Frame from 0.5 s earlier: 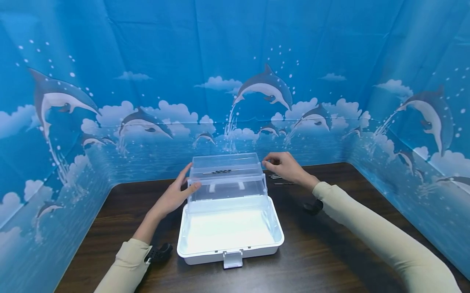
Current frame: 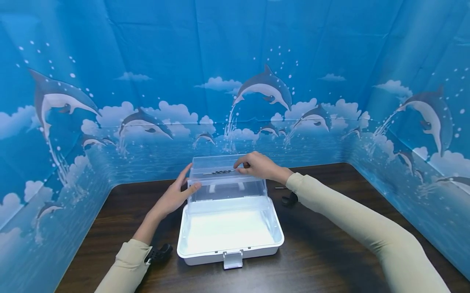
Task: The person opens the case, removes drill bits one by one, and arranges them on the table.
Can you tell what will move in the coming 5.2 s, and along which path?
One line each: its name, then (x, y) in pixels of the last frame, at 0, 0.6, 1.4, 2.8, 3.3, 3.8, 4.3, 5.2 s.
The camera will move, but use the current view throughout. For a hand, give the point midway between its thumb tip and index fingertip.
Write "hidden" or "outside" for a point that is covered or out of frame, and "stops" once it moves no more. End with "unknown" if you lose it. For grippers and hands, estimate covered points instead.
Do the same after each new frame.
medium metal drill bit: (217, 173) (217, 173) (229, 170) (281, 175) (281, 178) (280, 183) (277, 189) (277, 189)
right hand: (230, 170) (221, 176) (231, 170) (285, 177) (284, 179) (283, 178) (269, 163) (229, 172)

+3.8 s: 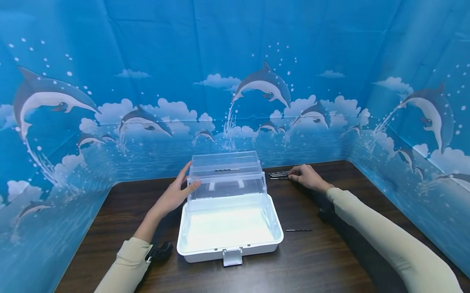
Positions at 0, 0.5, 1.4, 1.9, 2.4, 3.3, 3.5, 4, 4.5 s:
thick black twist drill bit: (221, 170) (221, 170) (221, 170) (223, 169) (231, 164) (279, 160) (281, 166) (281, 171) (280, 178)
right hand: (283, 176) (268, 160) (229, 169) (230, 170) (238, 165) (281, 163) (284, 168) (285, 176) (283, 179)

